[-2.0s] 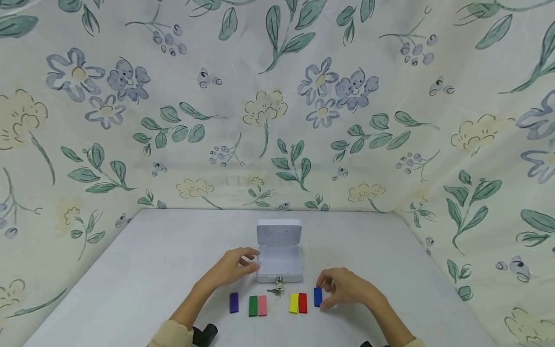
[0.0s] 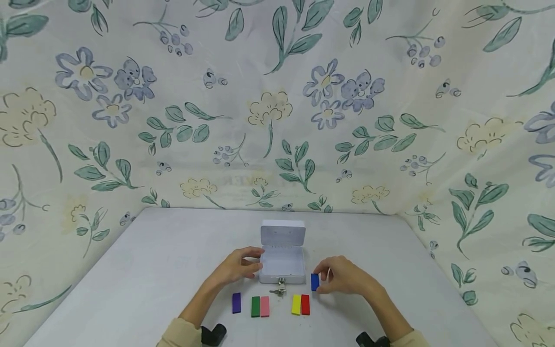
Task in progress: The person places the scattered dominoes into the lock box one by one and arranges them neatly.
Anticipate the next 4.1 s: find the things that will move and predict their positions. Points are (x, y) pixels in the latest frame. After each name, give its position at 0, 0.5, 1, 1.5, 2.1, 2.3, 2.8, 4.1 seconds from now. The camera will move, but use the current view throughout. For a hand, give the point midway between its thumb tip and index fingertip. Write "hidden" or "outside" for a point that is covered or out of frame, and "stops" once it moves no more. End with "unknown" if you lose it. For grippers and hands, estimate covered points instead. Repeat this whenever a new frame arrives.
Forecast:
blue domino: (315, 281) (304, 271) (295, 262) (282, 259) (273, 258) (271, 261) (267, 263) (264, 265)
right hand: (309, 284) (299, 274) (290, 265) (276, 261) (269, 261) (266, 262) (263, 264) (260, 266)

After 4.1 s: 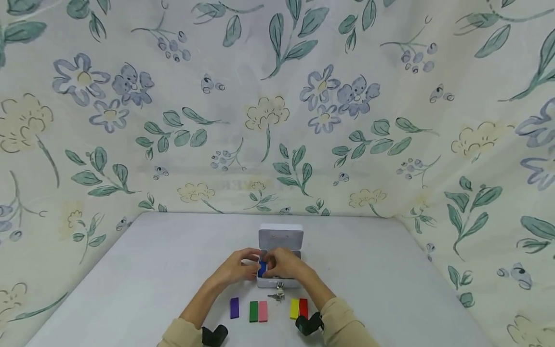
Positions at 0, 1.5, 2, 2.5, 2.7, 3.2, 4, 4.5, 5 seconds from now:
red domino: (304, 307) (304, 307) (304, 307) (304, 307) (304, 307) (305, 307) (304, 308) (305, 301) (300, 290)
right hand: (258, 270) (291, 284) (300, 300) (299, 307) (298, 309) (298, 311) (298, 310) (299, 304) (294, 293)

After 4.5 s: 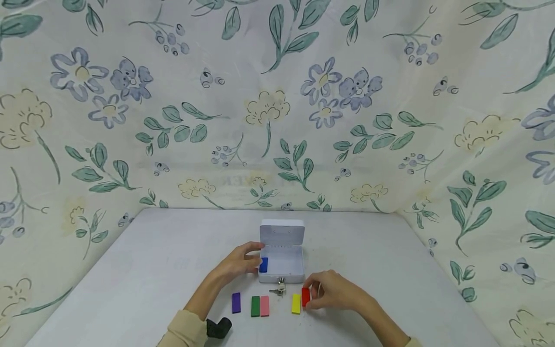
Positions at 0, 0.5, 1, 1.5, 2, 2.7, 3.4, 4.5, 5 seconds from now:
red domino: (306, 297) (301, 286) (298, 279) (294, 269) (290, 266) (286, 263) (283, 262) (274, 263) (272, 265)
right hand: (300, 300) (295, 289) (292, 281) (288, 272) (284, 269) (280, 266) (276, 264) (268, 264) (266, 266)

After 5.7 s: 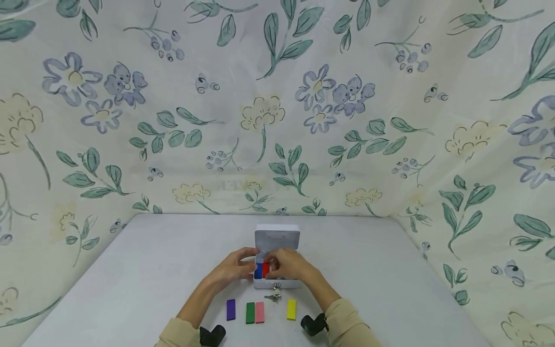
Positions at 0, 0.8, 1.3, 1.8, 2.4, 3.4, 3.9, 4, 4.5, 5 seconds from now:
right hand: (260, 270) (260, 265) (268, 265) (279, 277) (291, 294) (289, 311) stops

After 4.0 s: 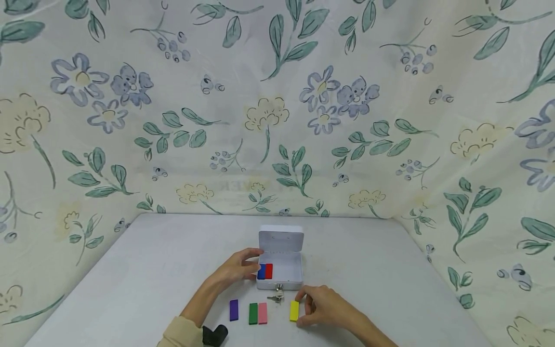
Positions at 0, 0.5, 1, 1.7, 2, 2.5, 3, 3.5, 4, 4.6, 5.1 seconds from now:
yellow domino: (294, 310) (295, 311) (295, 311) (295, 306) (295, 303) (292, 292) (291, 286) (288, 279) (284, 272) (278, 269) (277, 271)
right hand: (291, 314) (291, 314) (291, 314) (291, 310) (291, 306) (288, 295) (287, 288) (285, 281) (281, 274) (274, 271) (273, 272)

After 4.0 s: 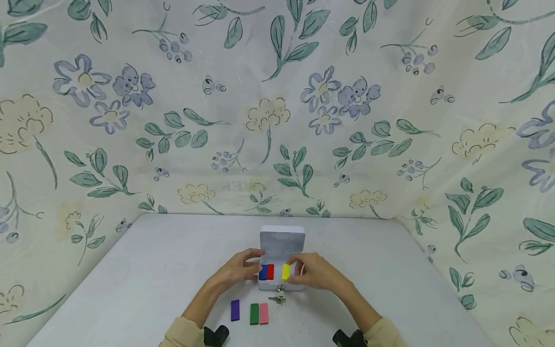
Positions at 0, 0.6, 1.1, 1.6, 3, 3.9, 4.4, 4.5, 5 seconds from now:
right hand: (282, 274) (275, 271) (274, 272) (273, 273) (273, 271) (279, 272) (278, 279) (277, 280) (273, 289)

